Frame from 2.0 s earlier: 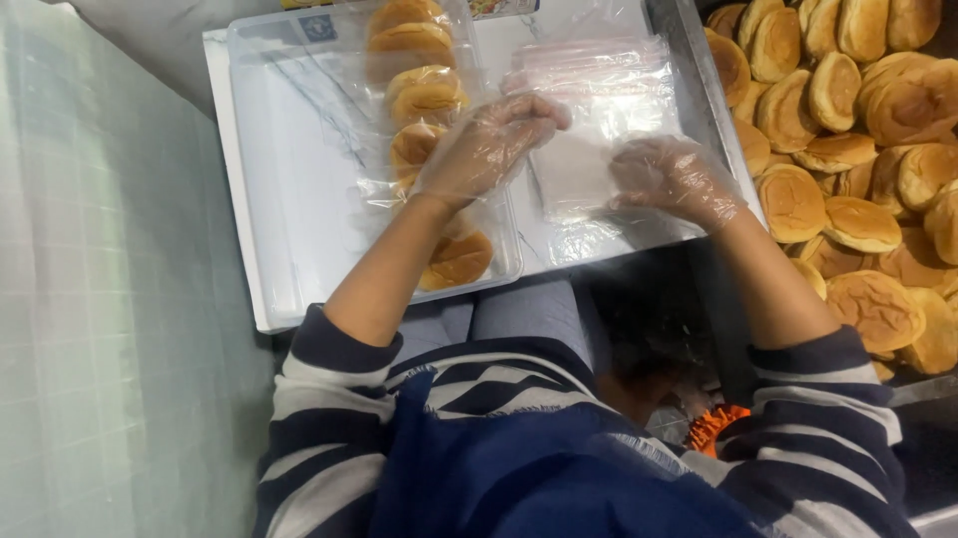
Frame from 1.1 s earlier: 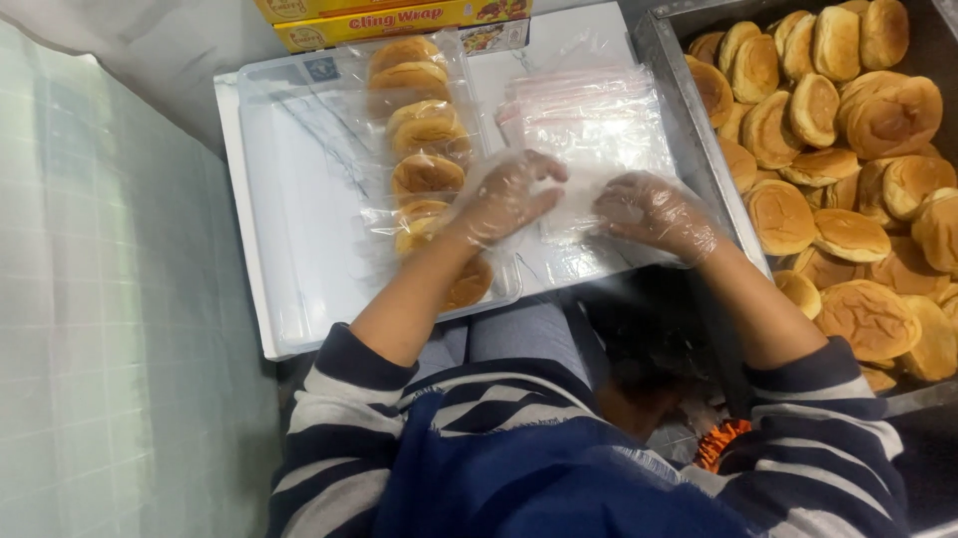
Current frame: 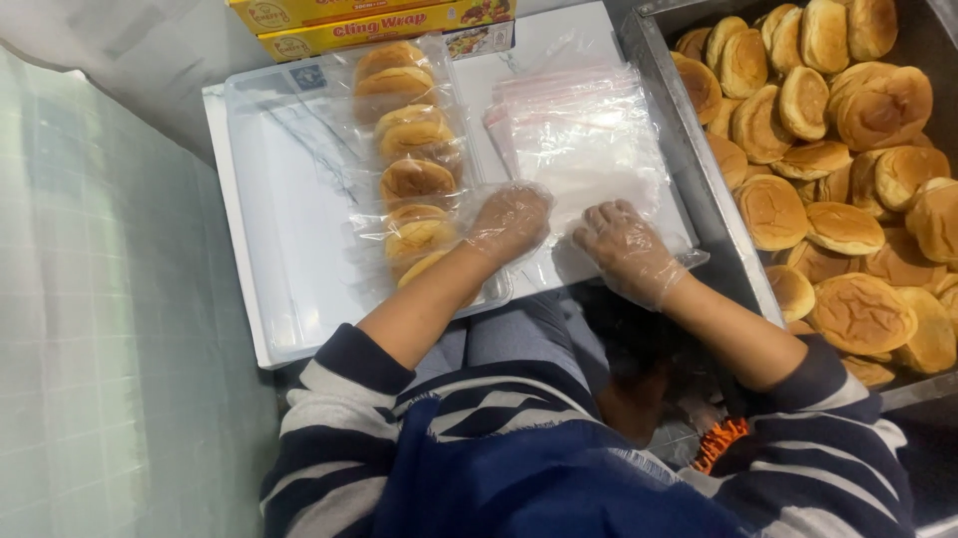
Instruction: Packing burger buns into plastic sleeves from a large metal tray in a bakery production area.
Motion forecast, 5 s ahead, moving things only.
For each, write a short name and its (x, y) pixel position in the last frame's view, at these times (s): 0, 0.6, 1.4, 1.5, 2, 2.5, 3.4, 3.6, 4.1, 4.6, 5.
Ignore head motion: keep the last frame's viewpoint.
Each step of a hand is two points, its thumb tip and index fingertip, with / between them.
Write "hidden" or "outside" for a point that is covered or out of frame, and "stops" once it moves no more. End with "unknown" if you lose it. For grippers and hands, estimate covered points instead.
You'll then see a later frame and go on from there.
clear plastic sleeve: (590, 182) (590, 182) (598, 197) (605, 196) (697, 149) (603, 189) (592, 190) (584, 195) (603, 171) (605, 162) (604, 162)
left hand: (542, 220)/(536, 217) (570, 246)/(567, 182) (574, 224)/(566, 178) (573, 225)/(565, 179) (582, 241)/(576, 164) (575, 165)/(582, 168) (574, 179)/(571, 178) (574, 179)/(566, 183) (557, 138)/(550, 134) (549, 144)/(559, 135) (552, 145)/(565, 135)
right hand: (603, 261)/(585, 241) (636, 200)/(654, 184) (655, 238)/(668, 231) (668, 231)/(678, 231) (818, 123)/(800, 140) (640, 186)/(653, 180) (657, 151)/(642, 131) (653, 148)/(619, 142) (673, 148)/(683, 139) (653, 162)/(651, 152) (663, 154)/(663, 133)

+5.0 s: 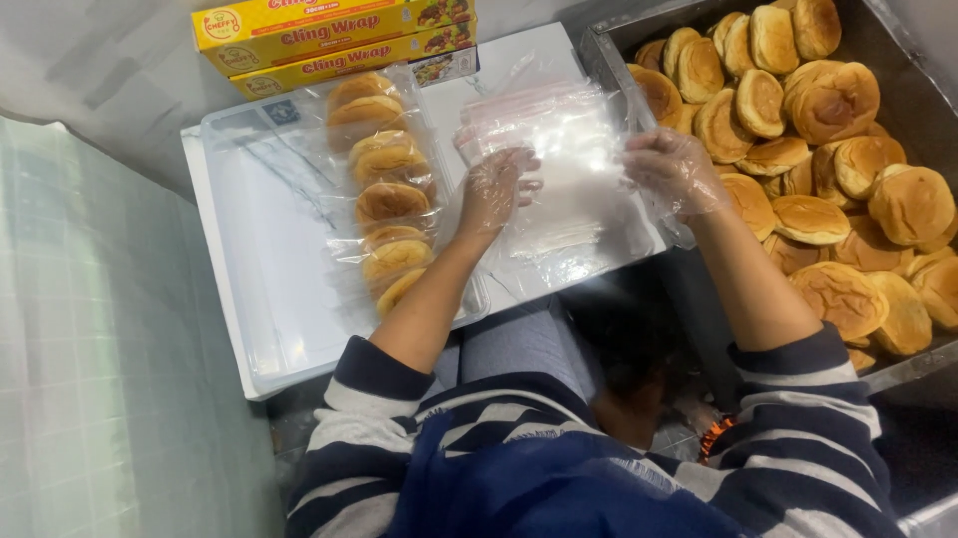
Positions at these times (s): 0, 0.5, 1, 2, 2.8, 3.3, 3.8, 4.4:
left hand: (517, 159)/(529, 149) (521, 162)/(531, 152) (525, 156)/(535, 153) (458, 129)/(511, 133) (529, 158)/(542, 140) (532, 155)/(554, 141) (508, 134)/(551, 136) (488, 128)/(523, 119)
right hand: (624, 161)/(622, 141) (628, 155)/(624, 148) (626, 147)/(624, 141) (673, 124)/(666, 129) (635, 164)/(638, 148) (637, 163)/(631, 149) (650, 153)/(604, 153) (646, 160)/(592, 183)

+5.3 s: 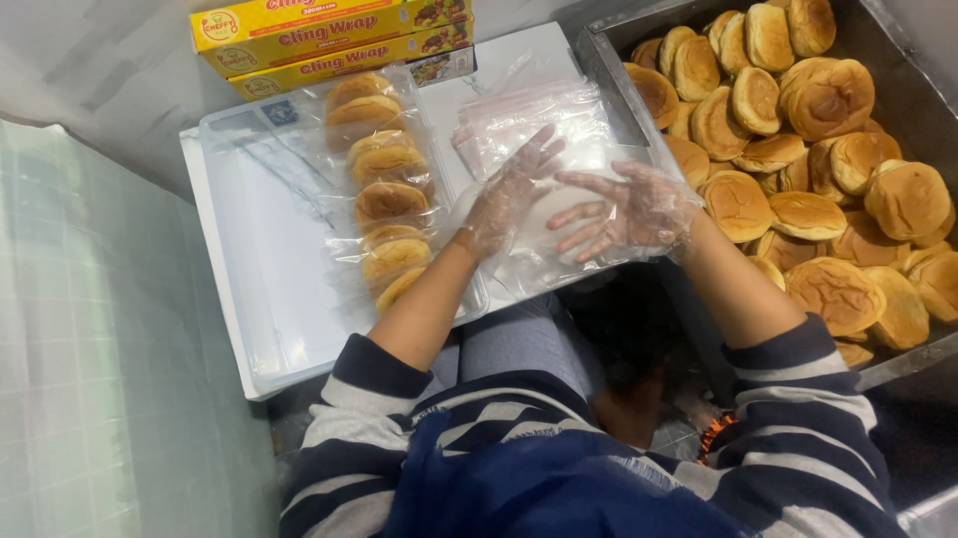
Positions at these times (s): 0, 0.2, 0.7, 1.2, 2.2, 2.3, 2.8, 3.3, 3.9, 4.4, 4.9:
clear plastic sleeve: (557, 209) (567, 209) (560, 199) (557, 189) stops
golden burger bun: (756, 100) (756, 100) (756, 100) (756, 100) (762, 77) (771, 73) (734, 122) (734, 122) (731, 122) (760, 118) (656, 115)
left hand: (525, 144)/(553, 125) (519, 150)/(552, 142) (491, 144)/(516, 153) (480, 142)/(497, 154) stops
right hand: (618, 162)/(554, 180) (609, 179)/(552, 197) (624, 155)/(582, 171) (868, 72)/(834, 88) (765, 94)/(788, 91) (768, 80)/(799, 88) (776, 122)/(771, 135) (740, 155)/(749, 102) (726, 116)/(759, 101) (759, 105)/(768, 108) (681, 103)/(692, 101)

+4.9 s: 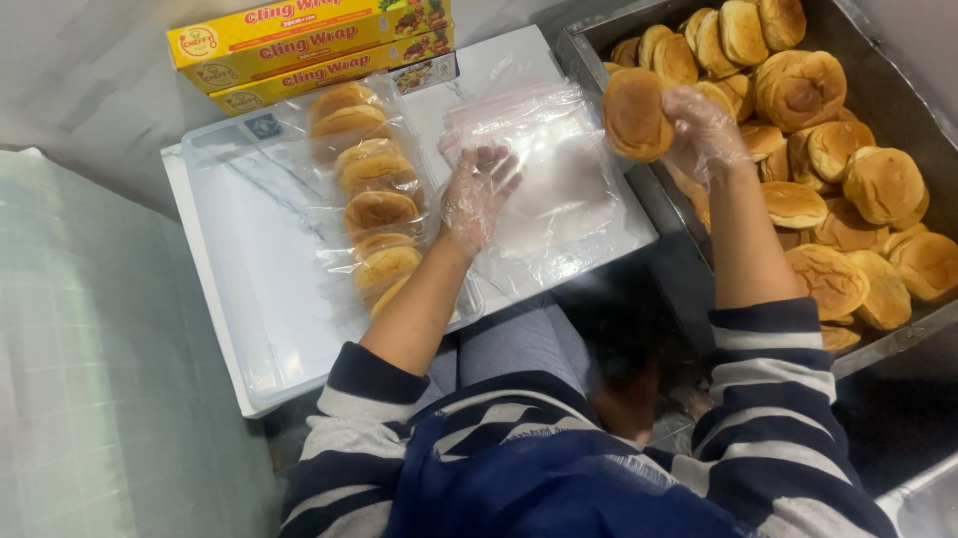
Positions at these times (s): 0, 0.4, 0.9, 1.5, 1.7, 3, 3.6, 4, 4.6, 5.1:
clear plastic sleeve: (548, 191) (553, 183) (549, 201) (531, 163) (536, 165) (535, 173) (533, 169) (537, 177) (531, 184) (535, 199)
golden burger bun: (638, 114) (586, 165) (547, 194) (518, 157) (535, 165) (529, 182) (526, 178) (525, 174) (525, 186) (535, 196)
left hand: (467, 147)/(485, 157) (458, 142)/(483, 129) (522, 165)/(519, 179) (488, 138)/(505, 139) (476, 135)/(511, 141) (485, 143)/(498, 141) (475, 138)/(488, 144) (483, 140)/(458, 117) (492, 147)/(497, 162) (523, 163)/(521, 160)
right hand: (661, 101)/(671, 98) (601, 143)/(603, 131) (572, 179)/(564, 166) (575, 159)/(555, 160) (575, 150)/(570, 148) (592, 135)/(612, 129) (586, 143)/(584, 129) (595, 146)/(582, 138) (548, 180)/(548, 166) (549, 213)/(556, 184)

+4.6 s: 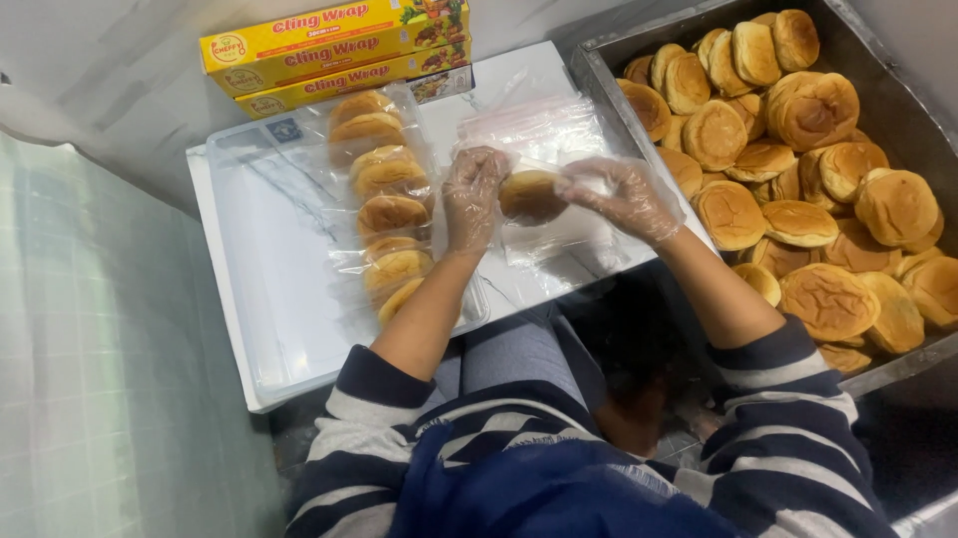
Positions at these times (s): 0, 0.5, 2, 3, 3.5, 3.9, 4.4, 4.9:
clear plastic sleeve: (539, 194) (543, 209) (400, 261) (397, 235) stops
golden burger bun: (533, 196) (542, 206) (400, 261) (397, 235) stops
left hand: (502, 157)/(506, 171) (531, 172)/(530, 169) (360, 279)/(366, 270) (317, 251)/(346, 274) (329, 257)/(310, 254) (434, 245)/(398, 199) (551, 226)/(546, 229) (550, 228)/(542, 223)
right hand: (556, 190)/(556, 177) (556, 223)/(563, 195) (388, 243)/(374, 212) (406, 210)/(408, 203) (444, 174)/(435, 165) (603, 141)/(598, 150) (595, 189)/(594, 173) (602, 182)/(598, 168)

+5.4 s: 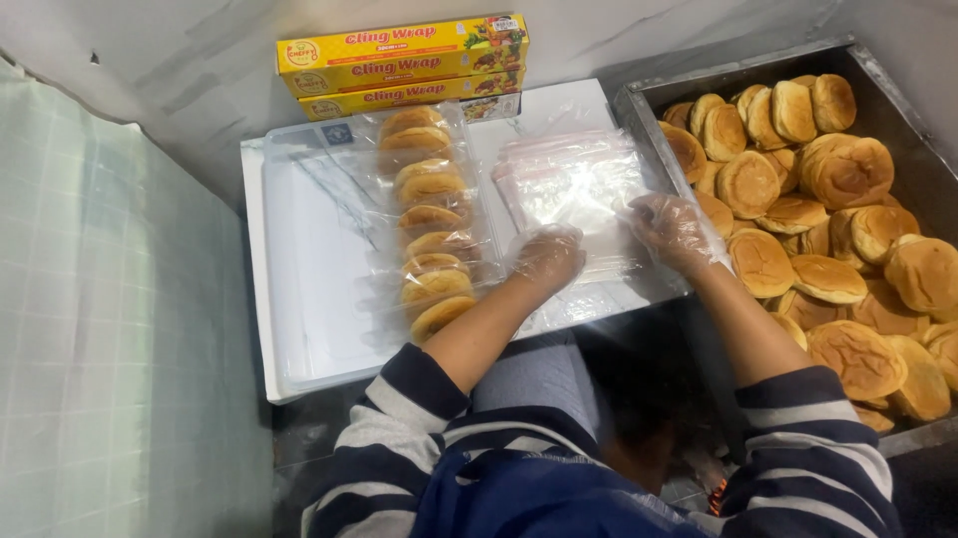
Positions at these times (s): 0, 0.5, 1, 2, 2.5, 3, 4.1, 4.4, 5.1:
clear plastic sleeve: (584, 217) (583, 214) (599, 221) (622, 232) (612, 204) (606, 214) (602, 227) (598, 231) (592, 237)
left hand: (585, 255)/(575, 248) (573, 257)/(567, 255) (569, 221)/(559, 221) (592, 219)/(608, 217) (562, 194)/(550, 160) (568, 196)/(585, 181) (565, 192)/(586, 187) (558, 190)/(582, 183) (575, 193)/(591, 187)
right hand: (628, 220)/(627, 212) (622, 226)/(623, 216) (650, 208)/(656, 195) (650, 203)/(639, 194) (697, 209)/(679, 183) (648, 203)/(661, 193) (667, 194)/(656, 193) (662, 207)/(636, 209) (643, 222)/(615, 200)

